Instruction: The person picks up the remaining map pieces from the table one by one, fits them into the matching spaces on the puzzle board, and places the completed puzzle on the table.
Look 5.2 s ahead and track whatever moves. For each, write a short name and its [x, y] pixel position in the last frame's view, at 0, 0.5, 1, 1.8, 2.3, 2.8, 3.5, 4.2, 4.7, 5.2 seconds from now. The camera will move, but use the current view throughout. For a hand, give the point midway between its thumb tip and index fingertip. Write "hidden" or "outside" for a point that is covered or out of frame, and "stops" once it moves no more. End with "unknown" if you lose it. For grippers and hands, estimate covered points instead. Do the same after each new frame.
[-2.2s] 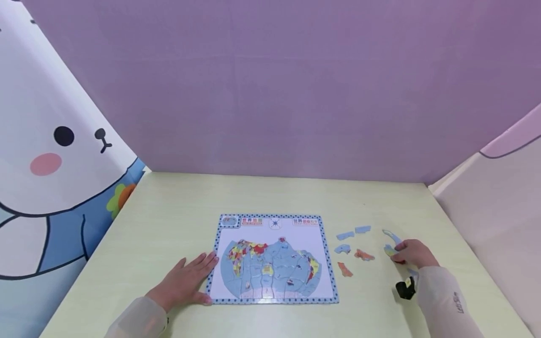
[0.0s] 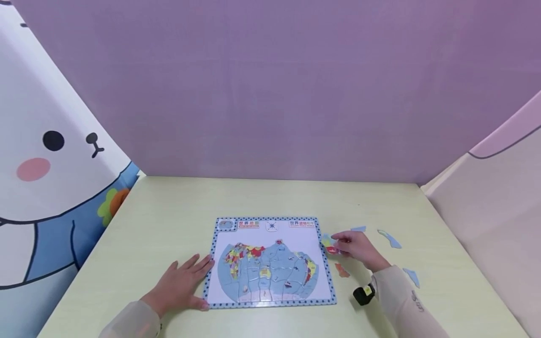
green, red and blue map piece: [330, 244] [313, 241] [303, 239] [296, 239] [296, 240] [294, 242] stops
right hand: [332, 243] [315, 239] [305, 238] [297, 239] [297, 239] [296, 240] stops

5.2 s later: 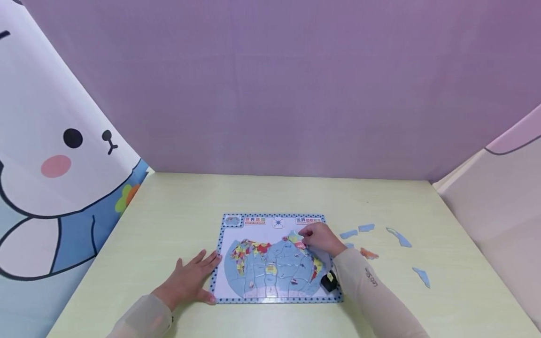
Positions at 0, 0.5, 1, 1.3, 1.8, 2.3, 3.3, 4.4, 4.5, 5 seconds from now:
right hand: [299, 239] [297, 241] [296, 241] [296, 241] [296, 242] [295, 242] [324, 231] [367, 257] stops

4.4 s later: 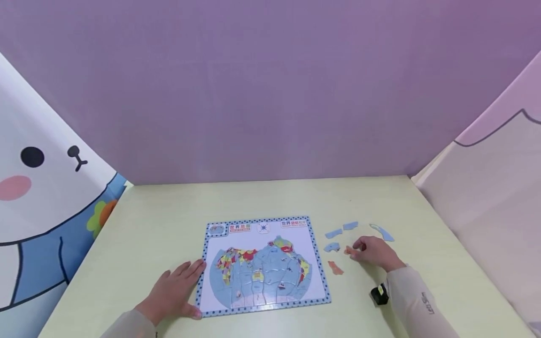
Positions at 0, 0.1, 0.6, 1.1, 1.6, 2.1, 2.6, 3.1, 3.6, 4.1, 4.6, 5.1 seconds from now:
orange map piece with blue edge: [353, 252] [352, 251] [350, 251] [350, 252] [351, 256] [351, 256] [346, 255] [329, 251] [306, 247] [285, 238] [272, 239] [260, 240]
right hand: [352, 254] [352, 256] [350, 255] [351, 255] [350, 258] [350, 257] [347, 257] [333, 252] [311, 245] [290, 237] [276, 239] [264, 239]

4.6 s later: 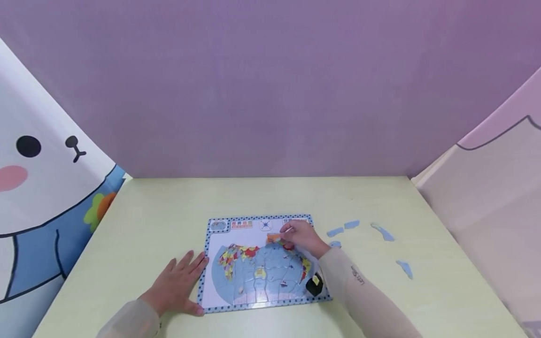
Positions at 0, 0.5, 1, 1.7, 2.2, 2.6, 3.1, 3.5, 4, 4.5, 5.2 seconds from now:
orange map piece with blue edge: [275, 237] [263, 238] [258, 241] stops
right hand: [279, 236] [267, 236] [262, 239] [263, 242] [263, 242] [263, 243] [260, 243] [260, 243] [261, 243] [260, 244] [254, 243]

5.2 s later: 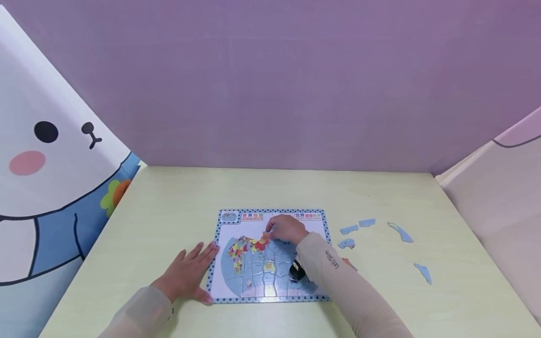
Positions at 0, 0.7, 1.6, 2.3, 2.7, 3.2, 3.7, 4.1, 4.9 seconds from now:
right hand: [264, 236] [277, 234] [330, 239] [351, 259] [350, 266] [348, 268] [348, 269] [347, 268] [347, 262]

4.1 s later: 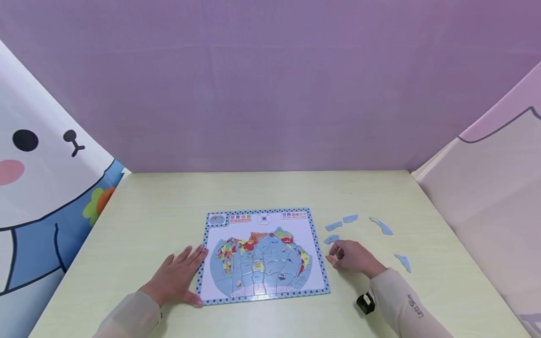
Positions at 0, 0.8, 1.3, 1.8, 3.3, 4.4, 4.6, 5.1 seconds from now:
orange map piece: [331, 260] [330, 255] [328, 253] [312, 247] [270, 242] [247, 231] stops
right hand: [331, 262] [331, 256] [328, 251] [313, 246] [267, 242] [246, 229] [244, 231] [243, 234]

